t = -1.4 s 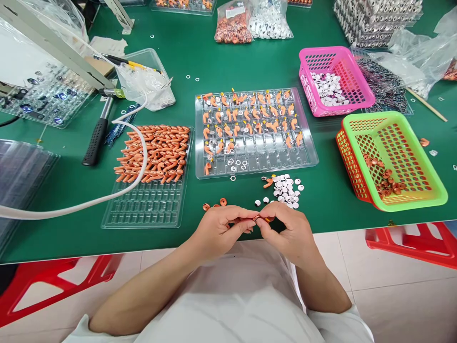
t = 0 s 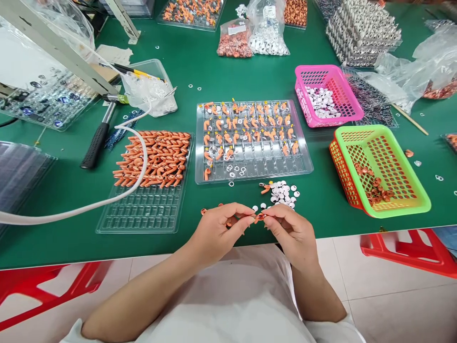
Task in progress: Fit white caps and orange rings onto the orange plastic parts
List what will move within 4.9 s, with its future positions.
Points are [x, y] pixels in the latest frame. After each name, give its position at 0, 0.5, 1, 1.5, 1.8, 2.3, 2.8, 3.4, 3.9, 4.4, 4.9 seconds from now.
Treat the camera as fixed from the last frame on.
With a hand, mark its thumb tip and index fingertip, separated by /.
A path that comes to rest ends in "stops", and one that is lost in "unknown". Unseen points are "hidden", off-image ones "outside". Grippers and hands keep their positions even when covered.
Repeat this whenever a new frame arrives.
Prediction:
left hand: [253, 218]/[256, 219] [259, 228]/[264, 226] [261, 225]/[268, 223] [264, 213]/[266, 204] [263, 215]/[267, 205] [260, 217]/[264, 208] [261, 215]/[266, 209] [259, 219]/[269, 208] [257, 220]/[265, 215] [254, 220]/[262, 211] [252, 221]/[260, 216]
right hand: [267, 219]/[261, 217] [264, 226]/[262, 227] [269, 226]/[258, 224] [271, 221]/[264, 217] [270, 221]/[265, 217] [268, 221]/[264, 219] [268, 222]/[264, 222] [268, 222]/[260, 219] [264, 218]/[261, 221] [261, 219]/[259, 222] [258, 221]/[259, 227]

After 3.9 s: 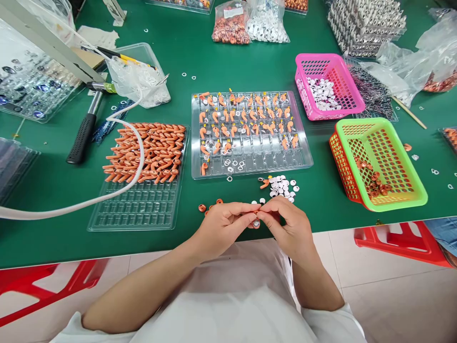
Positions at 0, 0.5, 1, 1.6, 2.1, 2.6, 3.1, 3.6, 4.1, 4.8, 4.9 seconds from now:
orange plastic part with yellow tab: [256, 215] [255, 214] [254, 216] [253, 205] [253, 208] [251, 204] [254, 204] [256, 211] [257, 209] [259, 206] [260, 205]
left hand: [257, 216]/[265, 211] [254, 215]/[261, 206] [251, 216]/[259, 211] [253, 207]/[256, 202] [252, 211]/[256, 207] [248, 203]/[253, 201] [250, 204]/[257, 200] [251, 210]/[264, 205] [251, 209]/[261, 203] [251, 216]/[268, 201] [251, 220]/[268, 200]
right hand: [263, 213]/[261, 216] [260, 214]/[258, 218] [258, 216]/[258, 223] [267, 211]/[262, 209] [263, 213]/[260, 206] [255, 225]/[256, 215] [257, 220]/[254, 212] [259, 217]/[254, 210] [260, 216]/[258, 211] [261, 214]/[260, 209] [262, 214]/[260, 207]

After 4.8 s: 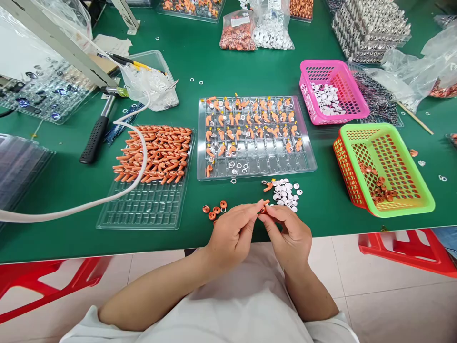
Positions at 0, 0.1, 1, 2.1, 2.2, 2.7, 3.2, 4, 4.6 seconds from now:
orange plastic part with yellow tab: [263, 209] [264, 208] [264, 228] [264, 230] [264, 230] [261, 227] [261, 227] [259, 226] [256, 233]
left hand: [254, 218]/[272, 203] [254, 222]/[272, 203] [262, 232]/[267, 232] [257, 232]/[265, 233] [256, 232]/[265, 233] [250, 230]/[262, 230] [251, 232]/[262, 230] [254, 225]/[258, 218] [261, 236]/[254, 237]
right hand: [264, 217]/[263, 211] [265, 216]/[264, 210] [267, 234]/[267, 224] [266, 237]/[268, 225] [266, 236]/[268, 224] [265, 232]/[262, 224] [264, 233]/[261, 221] [266, 232]/[261, 221] [266, 236]/[254, 230]

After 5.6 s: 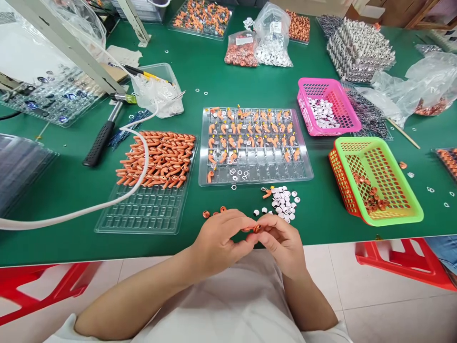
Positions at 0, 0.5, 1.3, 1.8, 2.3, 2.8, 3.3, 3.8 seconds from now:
orange plastic part with yellow tab: [251, 229] [257, 235] [257, 236] [256, 235] [258, 232] [265, 232] [262, 235] [258, 236]
orange ring: [256, 228] [259, 236] [259, 236] [259, 236] [258, 233] [264, 234] [259, 237] [255, 240]
left hand: [255, 230]/[257, 231] [255, 241]/[263, 237] [255, 243]/[263, 241] [254, 244]/[266, 237] [253, 242]/[263, 234] [252, 241]/[265, 231] [259, 250]/[266, 225] [258, 256]/[263, 230]
right hand: [260, 237]/[257, 228] [259, 240]/[258, 235] [262, 240]/[257, 235] [259, 241]/[256, 234] [257, 241]/[250, 229] [263, 237]/[261, 229] [259, 242]/[256, 235] [257, 248]/[254, 239]

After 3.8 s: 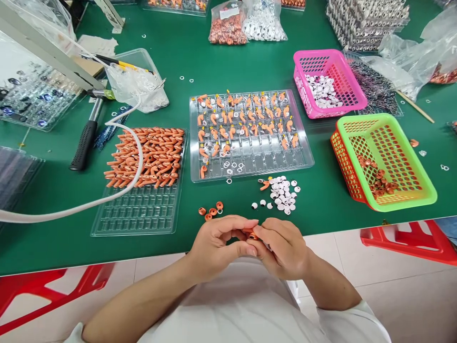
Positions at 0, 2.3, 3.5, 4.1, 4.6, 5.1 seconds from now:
orange plastic part with yellow tab: [251, 234] [87, 199] [102, 195] stops
orange plastic part with yellow tab: [266, 184] [266, 184] hidden [257, 210] [260, 214] [263, 218]
left hand: [256, 252]/[259, 225] [97, 195]/[105, 198] [224, 208]/[230, 200] [245, 214]/[248, 207] [258, 235]/[266, 221] [250, 226]/[257, 225]
right hand: [255, 243]/[250, 235] [252, 219]/[251, 223] [261, 190]/[258, 192] [256, 227]/[239, 231] unknown

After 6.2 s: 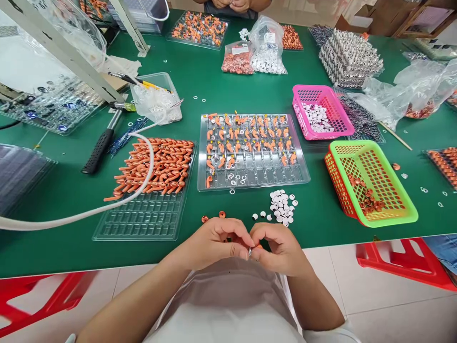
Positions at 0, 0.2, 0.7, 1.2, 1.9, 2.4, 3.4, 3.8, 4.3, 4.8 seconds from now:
orange plastic part with yellow tab: [252, 252] [253, 258] [253, 260] [255, 258] [253, 260] [275, 237] [304, 237] [301, 237] stops
left hand: [253, 255]/[254, 250] [252, 264]/[251, 257] [252, 256]/[247, 262] [251, 251]/[247, 255] [249, 253]/[246, 260] [223, 196]/[222, 200] [263, 213]/[262, 218] [264, 218]/[262, 224] [272, 213]/[271, 215] [271, 212]/[271, 216]
right hand: [251, 251]/[254, 252] [249, 259]/[253, 260] [250, 262]/[253, 262] [252, 261]/[254, 261] [250, 264]/[253, 264] [275, 233]/[276, 238] [305, 230]/[303, 233] [301, 230]/[300, 234] stops

